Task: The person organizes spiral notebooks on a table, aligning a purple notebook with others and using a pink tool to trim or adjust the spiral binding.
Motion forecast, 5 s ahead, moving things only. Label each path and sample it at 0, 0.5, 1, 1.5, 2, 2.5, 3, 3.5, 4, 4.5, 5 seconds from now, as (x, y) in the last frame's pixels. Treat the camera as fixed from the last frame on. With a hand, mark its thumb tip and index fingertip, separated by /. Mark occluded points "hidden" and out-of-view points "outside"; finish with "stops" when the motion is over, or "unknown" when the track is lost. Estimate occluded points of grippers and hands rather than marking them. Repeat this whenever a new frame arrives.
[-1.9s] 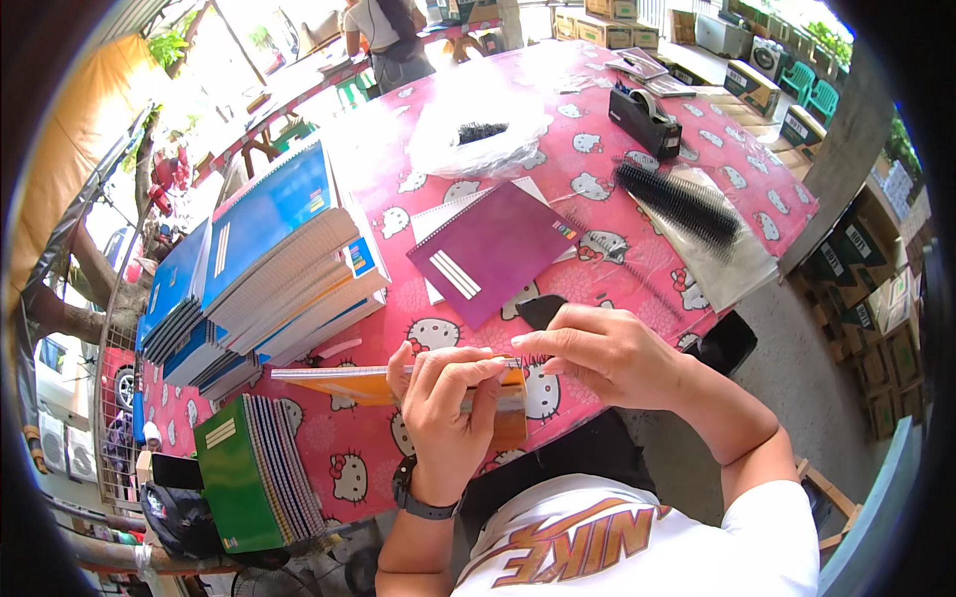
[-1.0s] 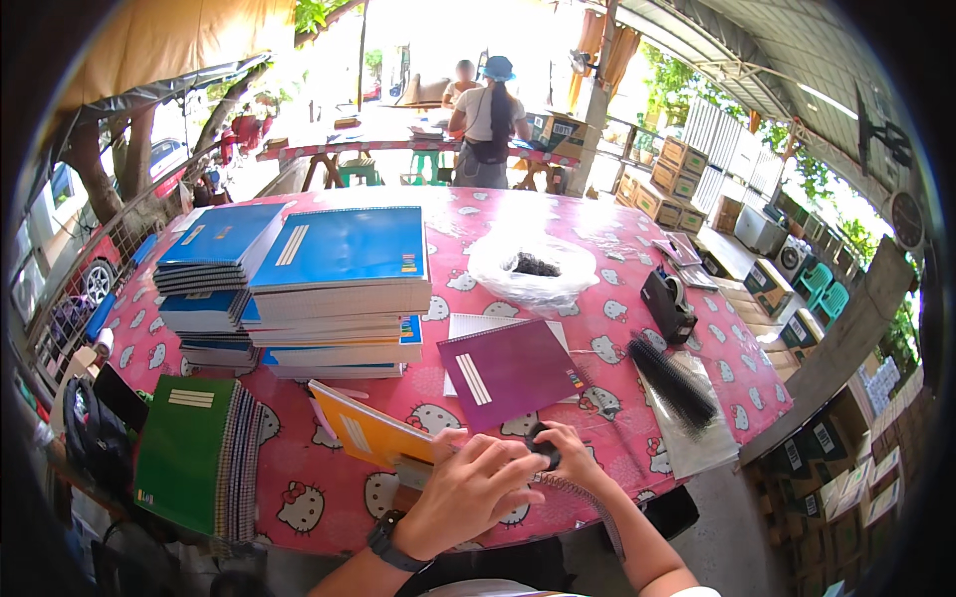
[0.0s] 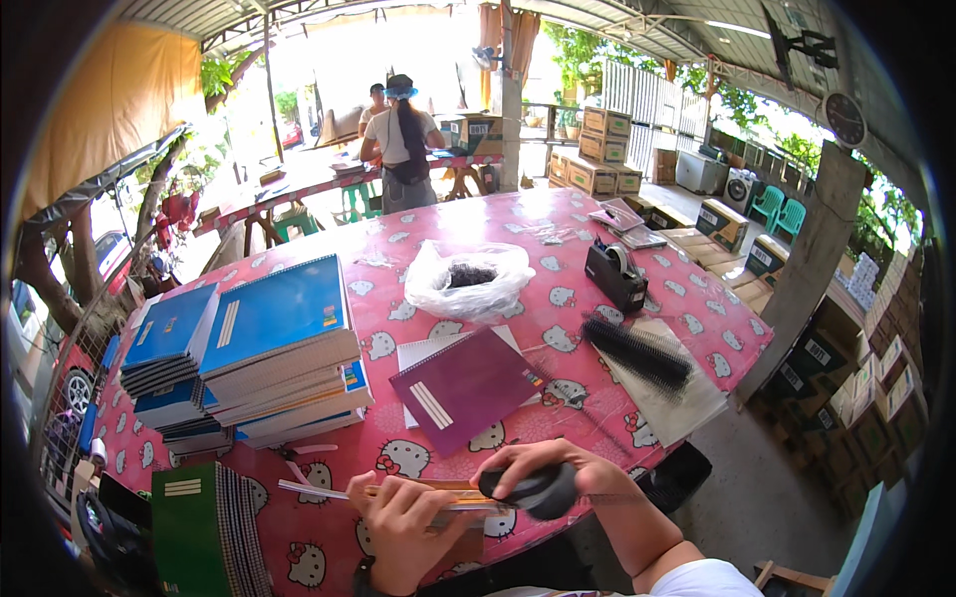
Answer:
orange notebook: (391, 498) (393, 495) (401, 491) (438, 487) (407, 489) (431, 481) (448, 474) (450, 470) (452, 479) (481, 484) (462, 505)
black rubber pad: (535, 488) (541, 478) (503, 469) (468, 445) (454, 449) (428, 432) (413, 420) (399, 411) (433, 412) (575, 435) (575, 435)
black spiral coil: (575, 497) (590, 494) (554, 482) (532, 472) (463, 489) (476, 475) (472, 461) (437, 462) (453, 472) (507, 487) (489, 491)
left hand: (469, 507)/(445, 504) (484, 503)/(450, 500) (462, 489)/(422, 470) (441, 483)/(396, 450) (355, 478)/(302, 441) (349, 473)/(325, 449) (332, 464)/(311, 435) (332, 466)/(314, 441) (343, 470)/(322, 442) (409, 482)/(402, 455) (448, 495)/(443, 473)
right hand: (593, 478)/(502, 494) (593, 473)/(508, 482) (514, 481)/(469, 471) (457, 471)/(445, 446) (435, 480)/(432, 440) (412, 455)/(402, 435) (385, 435)/(394, 418) (381, 419)/(361, 426) (421, 444)/(412, 395) (621, 409)/(624, 381) (465, 507)/(466, 484)

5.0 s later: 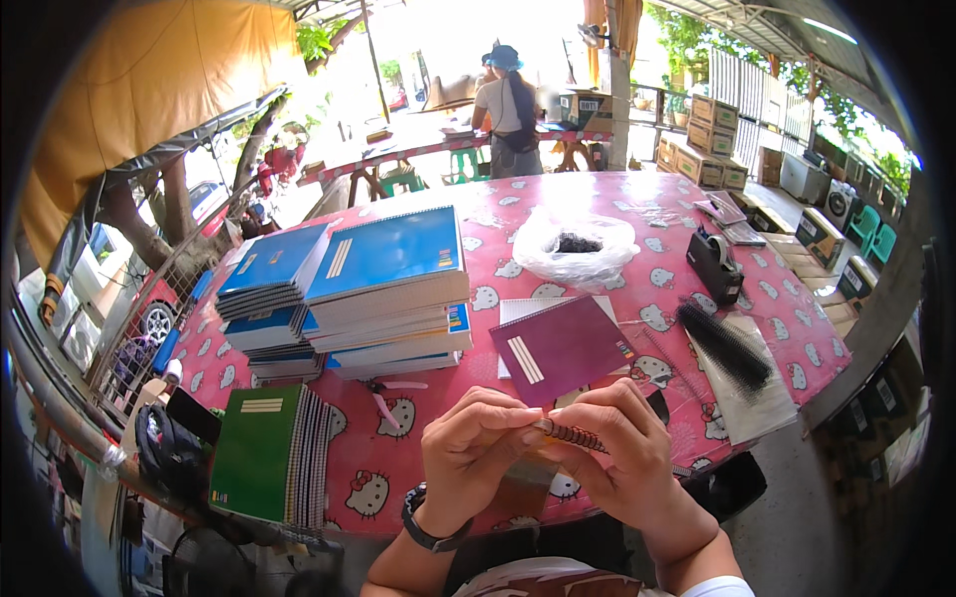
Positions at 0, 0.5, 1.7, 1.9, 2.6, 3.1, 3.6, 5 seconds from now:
orange notebook: (541, 451) (568, 441) (260, 457) (260, 457) (257, 460) (265, 460) (251, 446) (251, 446)
purple notebook: (562, 348) (562, 348) (562, 348) (562, 348) (554, 361) (563, 350) (553, 323) (497, 422)
black spiral coil: (572, 436) (578, 423) (212, 447) (215, 447) (217, 447) (220, 450) (197, 446) hidden
left hand: (535, 431)/(536, 408) (562, 436)/(554, 418) (198, 500)/(192, 499) (208, 498)/(192, 491) (218, 499)/(201, 501) (222, 505)/(204, 503) (210, 501)/(168, 500) (420, 412)/(398, 390)
right hand: (550, 443)/(558, 416) (550, 443)/(572, 421) (610, 381)/(609, 377) (606, 389)/(606, 385) (534, 337)/(531, 301) (544, 329)/(545, 303) (572, 311)/(567, 289) (567, 480)/(569, 463)

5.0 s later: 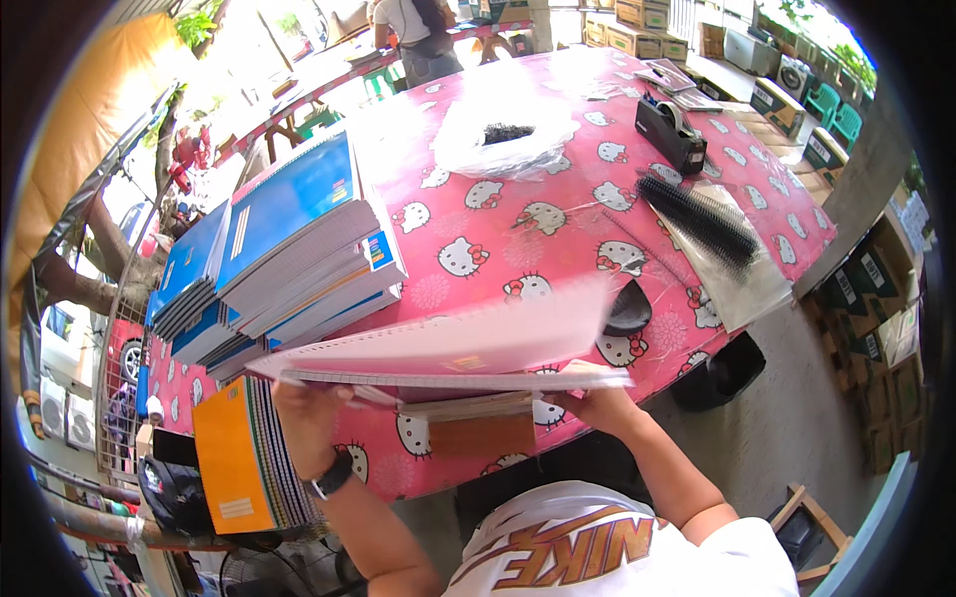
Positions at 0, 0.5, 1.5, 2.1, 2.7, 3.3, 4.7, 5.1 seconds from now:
purple notebook: (448, 363) (438, 391) (456, 414) (448, 413) (408, 390) (410, 383) stops
black spiral coil: (645, 251) (645, 251) (645, 251) (645, 251) (645, 251) (665, 267) (598, 357) (568, 388)
left hand: (354, 381)/(327, 361) (341, 412)/(324, 366) (363, 427)/(297, 372) (361, 424)/(322, 374) (290, 358)/(289, 333) (540, 405)/(481, 353) (498, 406)/(505, 402) (499, 415)/(502, 411)
right hand: (549, 403)/(547, 384) (527, 411)/(531, 353) (601, 372)/(594, 361) (574, 409)/(543, 374) (604, 293)/(584, 274) (672, 289)/(662, 247) (572, 399)/(553, 393) (560, 409)/(538, 401)

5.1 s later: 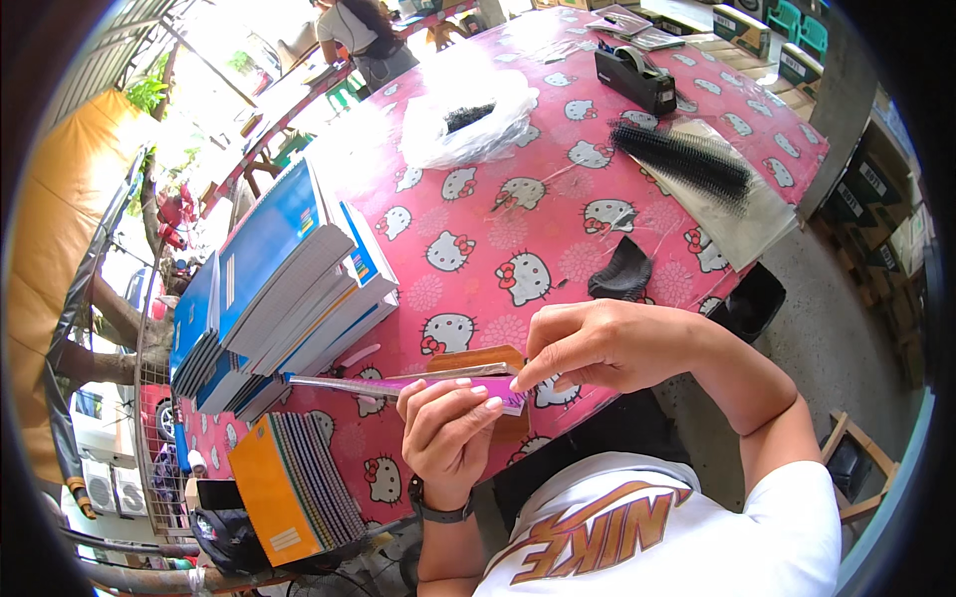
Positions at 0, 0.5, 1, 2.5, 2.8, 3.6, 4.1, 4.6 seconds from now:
black spiral coil: (560, 370) (563, 354) (547, 366) (548, 339) (555, 333) (547, 344) (584, 346) (606, 340)
left hand: (500, 407)/(500, 404) (501, 384)/(496, 378) (507, 372)/(500, 364) (531, 351)/(512, 344) (512, 354)/(482, 346) (511, 360)/(489, 357) (546, 360)/(528, 343) (539, 351)/(523, 346)
right hand: (560, 392)/(533, 389) (547, 379)/(528, 369) (561, 384)/(536, 363) (538, 353)/(530, 333) (536, 352)/(527, 321) (540, 350)/(505, 326) (618, 229)/(606, 181) (626, 307)/(622, 257)

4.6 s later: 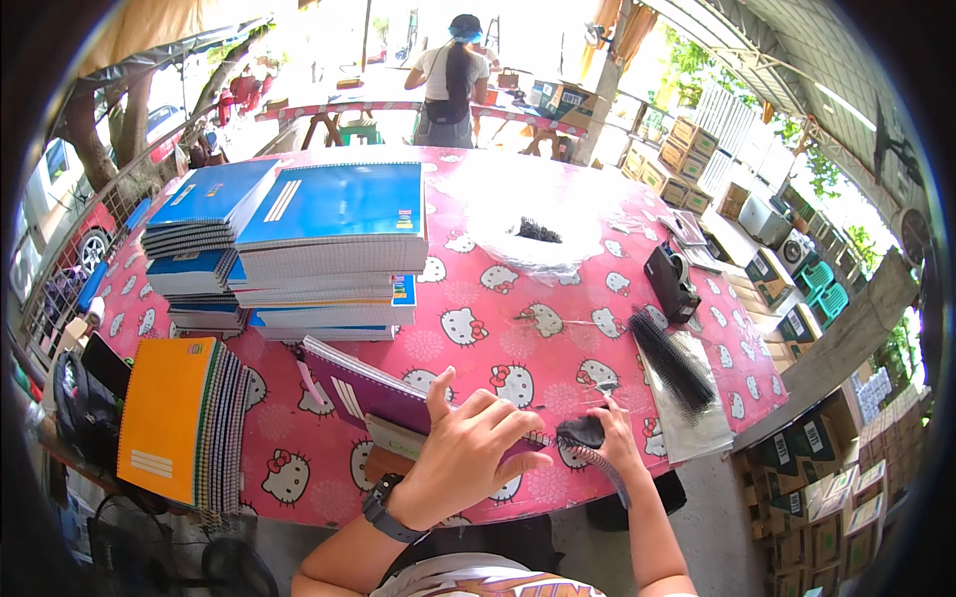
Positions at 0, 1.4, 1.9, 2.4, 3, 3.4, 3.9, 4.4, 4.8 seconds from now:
purple notebook: (411, 406) (399, 408) (413, 410) (391, 414) (402, 406) (390, 414) (410, 416) (410, 419) (399, 420)
black rubber pad: (580, 434) (522, 427) (511, 434) (541, 475) (511, 422) (514, 427) (493, 401) (496, 405) (460, 434)
black spiral coil: (597, 460) (574, 472) (569, 490) (610, 503) (587, 468) (583, 470) (551, 465) stops
left hand: (540, 446)/(529, 436) (520, 468)/(512, 450) (506, 473)/(502, 450) (476, 458)/(464, 438) (487, 449)/(468, 430) (476, 447)/(458, 428) (456, 442)/(453, 418) (447, 438)/(435, 410) (433, 438)/(406, 385)
right hand: (572, 450)/(591, 411) (557, 436)/(512, 409) (536, 438)/(498, 420) (610, 470)/(530, 451) (534, 438)/(505, 415) (540, 437)/(499, 418) (505, 419)/(493, 396) (526, 425)/(489, 399) (499, 438)/(455, 411)

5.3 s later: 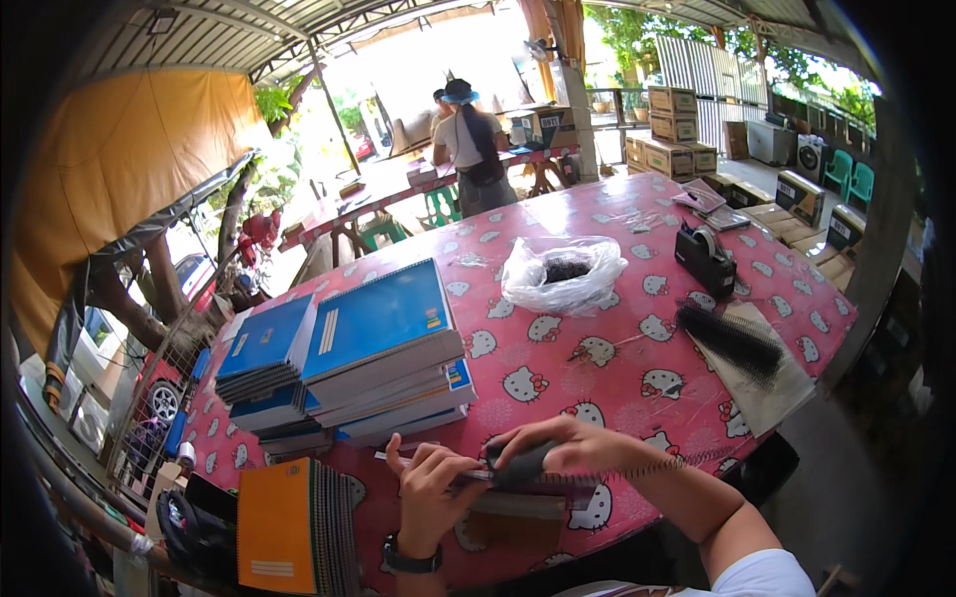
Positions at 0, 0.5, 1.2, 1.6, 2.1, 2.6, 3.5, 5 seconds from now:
purple notebook: (485, 479) (504, 483) (494, 476) (505, 476) (511, 469) (515, 469) (504, 476) (489, 481)
black rubber pad: (520, 463) (532, 426) (501, 439) (499, 452) (500, 424) (472, 417) (458, 432) (582, 433)
black spiral coil: (605, 476) (599, 467) (563, 479) (559, 478) (546, 451) (543, 454) (519, 469) (542, 429)
left hand: (495, 480)/(476, 454) (498, 470)/(459, 436) (434, 461)/(410, 431) (431, 455)/(414, 448) (434, 451)/(415, 437) (432, 449)/(411, 424) (431, 450)/(417, 425) (465, 486)/(453, 478)
right hand: (542, 451)/(508, 442) (534, 440)/(519, 429) (508, 450)/(497, 439) (513, 446)/(483, 442) (506, 430)/(490, 426) (475, 428)/(467, 416) (465, 425)/(452, 423) (487, 478)/(465, 467)

